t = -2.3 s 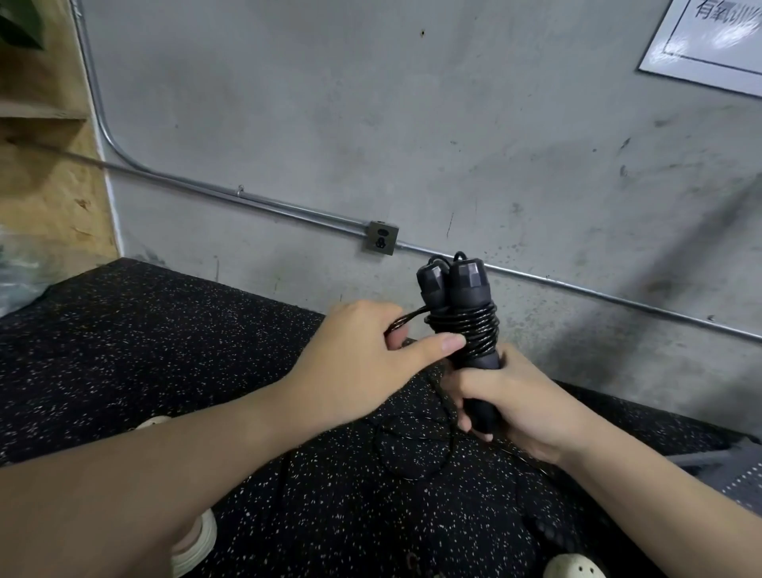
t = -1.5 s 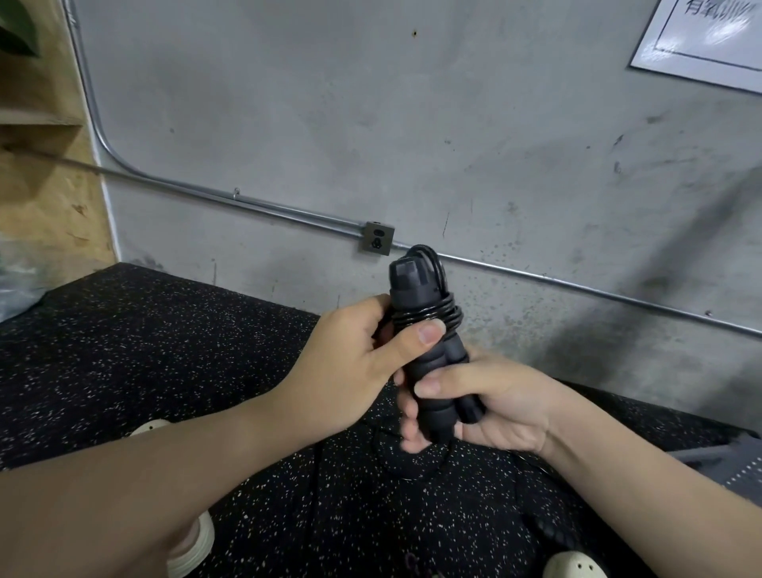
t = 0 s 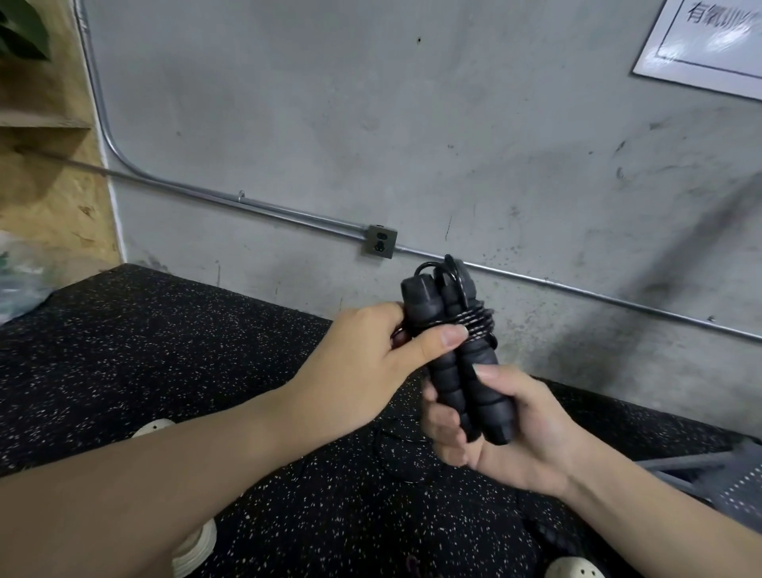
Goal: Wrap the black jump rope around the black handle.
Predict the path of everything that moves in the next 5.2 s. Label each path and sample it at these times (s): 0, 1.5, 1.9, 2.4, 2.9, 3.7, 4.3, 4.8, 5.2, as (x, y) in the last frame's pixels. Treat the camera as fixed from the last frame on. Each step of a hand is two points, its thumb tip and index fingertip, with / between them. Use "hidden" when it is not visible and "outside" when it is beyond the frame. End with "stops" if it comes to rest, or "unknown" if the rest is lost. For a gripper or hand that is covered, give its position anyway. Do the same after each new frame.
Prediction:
black jump rope with foam handles: (458, 346) (471, 351) (468, 338) (448, 326) (521, 340) hidden hidden hidden outside
left hand: (464, 330)/(438, 349) (477, 338)/(449, 362) (460, 332)/(422, 351) (442, 313)/(434, 308) (510, 339)/(422, 358) unknown
right hand: (459, 380)/(424, 399) (451, 429)/(450, 413) (439, 392)/(451, 391) (417, 374)/(419, 366) (468, 408)/(504, 409) unknown

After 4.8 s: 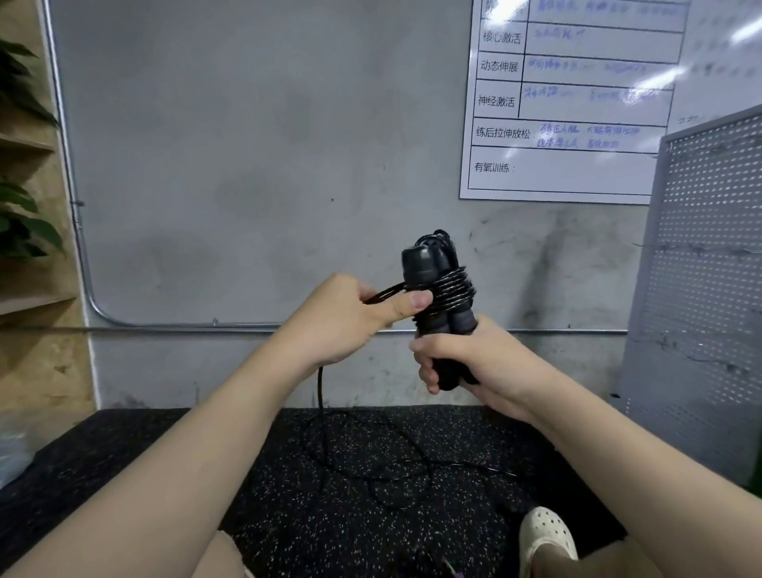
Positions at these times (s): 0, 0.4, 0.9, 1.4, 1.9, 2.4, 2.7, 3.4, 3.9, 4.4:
black jump rope with foam handles: (443, 307) (437, 291) (409, 305) (398, 350) (355, 359) (349, 362) (351, 365) (340, 359) (390, 358) (390, 363)
left hand: (442, 295)/(374, 321) (444, 283)/(407, 307) (415, 294)/(406, 304) (392, 347)/(365, 364) (362, 346)/(343, 365) (344, 351)/(334, 375) (341, 361)/(306, 384) (351, 348)/(332, 368) (383, 354)/(355, 379) (386, 346)/(376, 366)
right hand: (411, 350)/(424, 350) (417, 323)/(425, 330) (396, 330)/(404, 335) (387, 378)/(387, 385) (341, 383)/(349, 383) (339, 391)/(341, 389) (343, 397)/(349, 390) (329, 389)/(334, 379) (376, 383)/(385, 379) (373, 387)/(381, 389)

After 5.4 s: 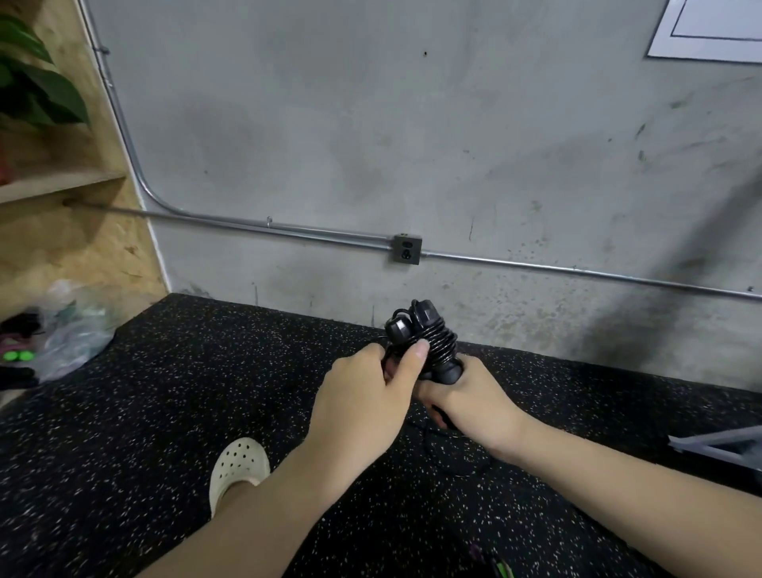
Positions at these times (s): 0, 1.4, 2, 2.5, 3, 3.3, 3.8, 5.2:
black jump rope with foam handles: (430, 352) (456, 380) (469, 374) (452, 383) (453, 383) (453, 382) (453, 385) (447, 399)
left hand: (425, 343)/(395, 382) (420, 372)/(405, 392) (424, 354)/(418, 340) (424, 339)/(396, 280) (425, 348)/(422, 324) (422, 356)/(422, 331) (417, 352)/(422, 340) (414, 362)/(415, 359)
right hand: (409, 385)/(422, 387) (439, 343)/(426, 373) (455, 331)/(426, 361) (443, 336)/(413, 369) (443, 345)/(418, 373) (439, 358)/(429, 370) (441, 362)/(434, 375) (430, 373)/(420, 396)

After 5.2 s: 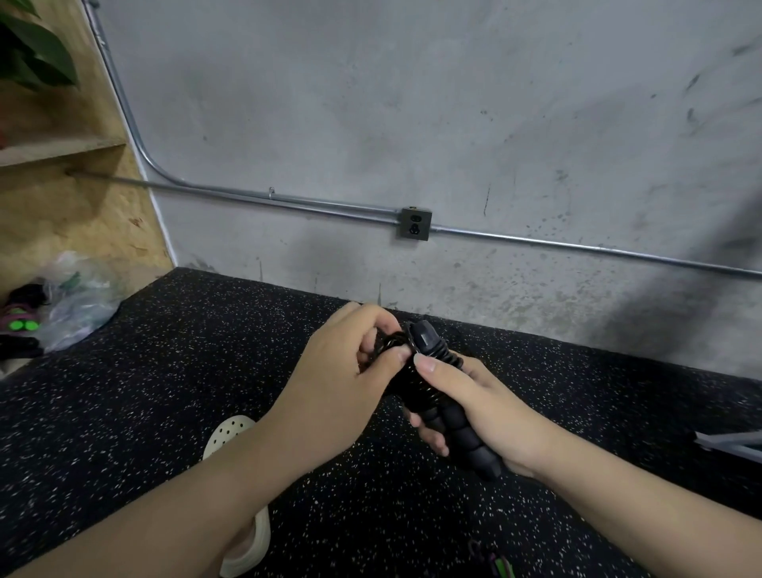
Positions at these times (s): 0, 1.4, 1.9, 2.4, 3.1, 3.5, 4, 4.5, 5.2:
black jump rope with foam handles: (437, 391) (431, 415) (461, 406) (490, 371) (481, 376) (465, 393) (462, 369) (458, 367) (482, 390)
left hand: (400, 345)/(401, 341) (370, 343)/(384, 355) (409, 365)/(431, 380) (372, 383)/(399, 351) (465, 406)/(459, 346) (450, 321)/(448, 326) (428, 306)/(441, 294) (428, 321)/(424, 329) (440, 331)/(456, 325)
right hand: (416, 360)/(406, 385) (409, 370)/(395, 411) (441, 357)/(420, 389) (491, 310)/(455, 345) (479, 313)/(435, 354) (453, 327)/(408, 373) (457, 309)/(416, 349) (451, 335)/(433, 354) (462, 368)/(452, 380)

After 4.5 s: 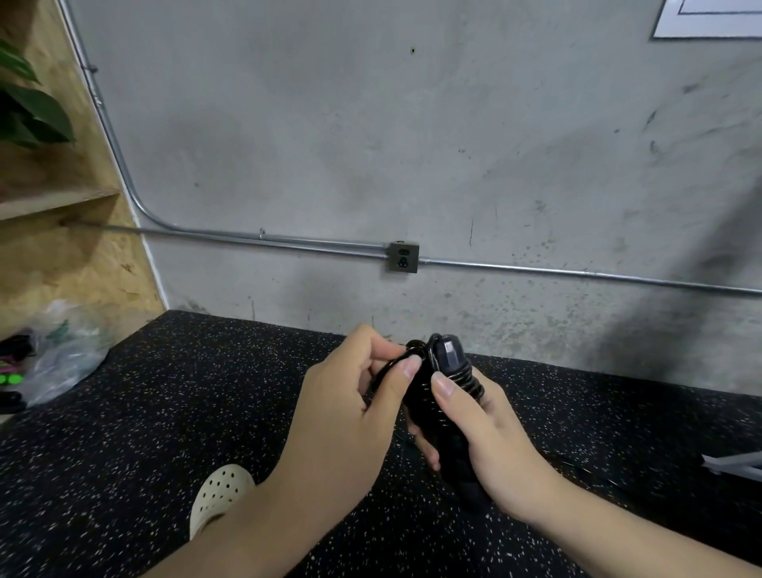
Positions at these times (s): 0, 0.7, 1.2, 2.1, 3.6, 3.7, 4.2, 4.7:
black jump rope with foam handles: (443, 408) (466, 438) (515, 490) (585, 531) outside outside outside outside
left hand: (411, 362)/(407, 371) (420, 374)/(437, 366) (452, 408)/(475, 405) (501, 431)/(521, 448) (508, 475)/(508, 485) (501, 475)/(501, 485) (510, 537)/(486, 497) outside
right hand: (434, 376)/(419, 394) (443, 411)/(436, 423) (486, 453)/(473, 467) (555, 464)/(521, 507) (556, 557)/(520, 542) outside/(522, 558) (541, 574)/(537, 556) outside

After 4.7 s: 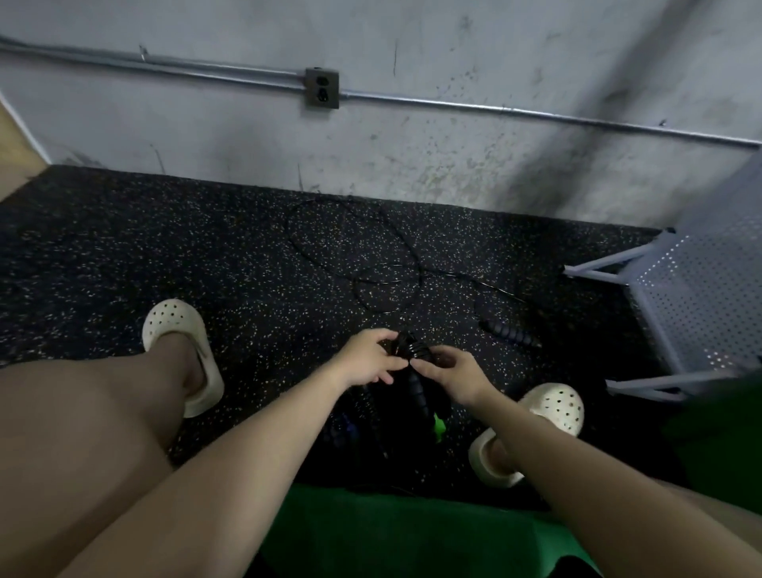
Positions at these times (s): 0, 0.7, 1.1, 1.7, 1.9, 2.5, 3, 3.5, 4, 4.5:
black jump rope with foam handles: (413, 367) (382, 395) (392, 409) stops
black jump rope with foam handles: (426, 277) (426, 277) (426, 277) (511, 339) (503, 346) (475, 362) (476, 363) (494, 295) (568, 191) (498, 212)
left hand: (404, 364)/(396, 338) (378, 392)/(373, 370) (427, 329)/(421, 320) (492, 332)/(501, 321) (481, 339)/(489, 328) (465, 361)/(482, 355) (474, 342)/(473, 337) (453, 274)/(432, 273) (344, 209)/(330, 218) (362, 19)/(360, 63)
right hand: (411, 367)/(420, 361) (382, 392)/(396, 375) (445, 327)/(453, 327) (546, 344)/(559, 337) (537, 347)/(545, 341) (509, 355)/(511, 356) (481, 363)/(492, 357) (495, 303)/(511, 271) (560, 214)/(602, 185) (488, 239)/(499, 208)

